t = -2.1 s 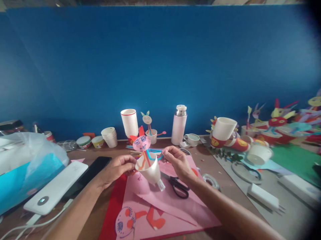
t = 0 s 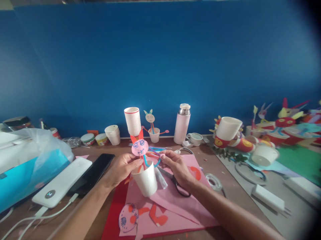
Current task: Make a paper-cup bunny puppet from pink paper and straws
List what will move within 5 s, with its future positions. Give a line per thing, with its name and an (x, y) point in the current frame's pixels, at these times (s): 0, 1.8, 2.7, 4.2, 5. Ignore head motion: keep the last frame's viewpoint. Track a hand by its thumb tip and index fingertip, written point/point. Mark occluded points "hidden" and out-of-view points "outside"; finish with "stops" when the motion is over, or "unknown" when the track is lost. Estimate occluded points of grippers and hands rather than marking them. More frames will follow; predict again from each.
white paper-cup bunny puppet with pink face and straws: (144, 173) (144, 173) hidden (149, 167) (149, 169)
left hand: (144, 160)/(150, 156) (146, 158)/(147, 162) (142, 154)/(147, 151) (146, 161)/(147, 161) (147, 166)/(150, 163)
right hand: (163, 156)/(161, 156) (168, 162)/(170, 169) unknown

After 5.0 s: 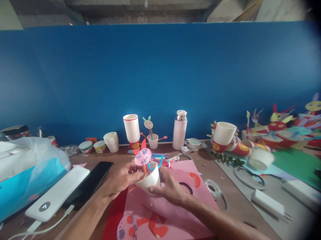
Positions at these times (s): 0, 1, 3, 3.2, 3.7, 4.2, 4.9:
white paper-cup bunny puppet with pink face and straws: (148, 176) (149, 177) (156, 164) (155, 166) (156, 164) stops
left hand: (146, 173)/(149, 170) (146, 170)/(153, 165) (146, 166)/(144, 170) (145, 167)/(141, 170) (144, 165)/(140, 167) (147, 166)/(146, 162) (152, 168)/(157, 162)

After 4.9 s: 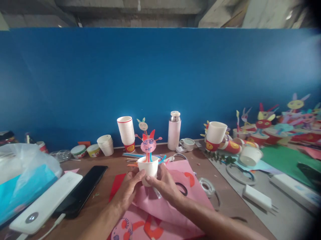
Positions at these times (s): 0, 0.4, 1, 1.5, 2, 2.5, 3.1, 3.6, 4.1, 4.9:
white paper-cup bunny puppet with pink face and straws: (148, 165) (143, 164) (133, 160) (133, 161) (135, 164) (137, 165) (140, 167) (140, 168) stops
small clear glue bottle: (156, 191) (156, 191) (156, 191) (156, 191) (156, 191) (156, 191) (156, 191) (156, 191) (156, 191) (171, 167)
left hand: (147, 170)/(152, 164) (140, 166)/(146, 161) (133, 162)/(134, 158) (134, 163)/(136, 161) (137, 166)/(137, 164) (139, 166)/(140, 166) (142, 171)/(141, 165) (142, 169)/(142, 168) stops
right hand: (148, 177)/(151, 164) (153, 169)/(153, 162) (165, 163)/(162, 165) (159, 174)/(160, 177) (162, 170)/(161, 174) (165, 168)/(161, 167) (170, 182)/(165, 184) (168, 181)/(163, 183) (169, 180)/(169, 185) (175, 165)/(172, 165)

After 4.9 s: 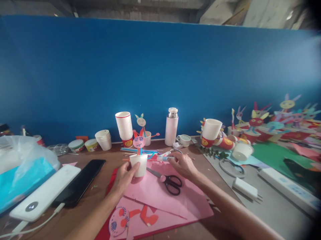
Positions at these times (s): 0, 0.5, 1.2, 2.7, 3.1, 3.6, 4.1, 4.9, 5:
white paper-cup bunny puppet with pink face and straws: (139, 162) (140, 159) (140, 158) (145, 152) stops
small clear glue bottle: (167, 159) (163, 158) (164, 158) (154, 176) (154, 176) (151, 169) stops
left hand: (140, 163)/(139, 163) (141, 162)/(138, 158) (139, 163)/(137, 157) (156, 179)/(159, 181) (152, 178)/(156, 180) (145, 167)/(145, 168) (148, 170)/(148, 167) (147, 168)/(146, 163) (147, 170)/(147, 167)
right hand: (171, 158)/(168, 159) (171, 155)/(169, 161) (170, 156)/(170, 163) (158, 176)/(157, 174) (158, 177)/(157, 174) (157, 173)/(158, 172) (159, 171)/(157, 175) (159, 171)/(159, 170) (159, 172)/(159, 170)

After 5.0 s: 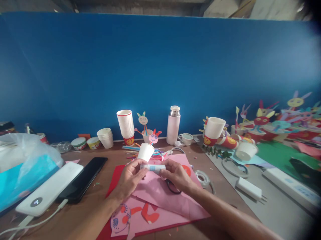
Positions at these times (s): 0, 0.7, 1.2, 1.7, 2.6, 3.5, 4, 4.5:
small clear glue bottle: (154, 168) (158, 163) (153, 169) (153, 169) (152, 171) (173, 158) (166, 172) (171, 170)
left hand: (148, 168)/(148, 165) (153, 179)/(154, 172) (151, 169)/(151, 170) (151, 170)/(151, 169) (152, 174)/(151, 171) (140, 158)/(136, 152) unknown
right hand: (160, 171)/(161, 169) (163, 166)/(164, 166) (160, 173)/(160, 176) (160, 174)/(160, 174) (163, 165)/(165, 181) (178, 148)/(175, 152) (165, 158)/(162, 165) (168, 155)/(166, 161)

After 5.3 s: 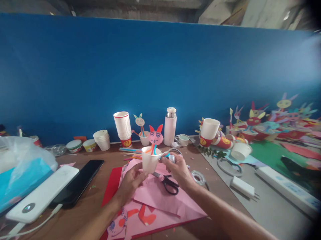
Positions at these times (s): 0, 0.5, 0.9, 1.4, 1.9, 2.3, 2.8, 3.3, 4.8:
white paper-cup bunny puppet with pink face and straws: (151, 157) (143, 164) (138, 170) (137, 171) (135, 172) (134, 174) (132, 185) (132, 190) (131, 191)
small clear glue bottle: (171, 161) (164, 167) (159, 174) (160, 174) (160, 175) (160, 175) (164, 173) (161, 180) (161, 180)
left hand: (147, 172)/(149, 163) (151, 179)/(157, 166) (148, 180)/(156, 167) (147, 180)/(155, 167) (147, 179)/(152, 174) (146, 181)/(154, 169) (145, 177)/(150, 173) (144, 178)/(146, 182) (145, 180)/(145, 186)
right hand: (163, 158)/(161, 159) (156, 167)/(154, 167) (152, 177)/(154, 179) (151, 176)/(155, 180) (150, 176)/(155, 180) (149, 175)/(154, 180) (159, 163)/(157, 170) (153, 188)/(152, 178) (155, 185)/(155, 177)

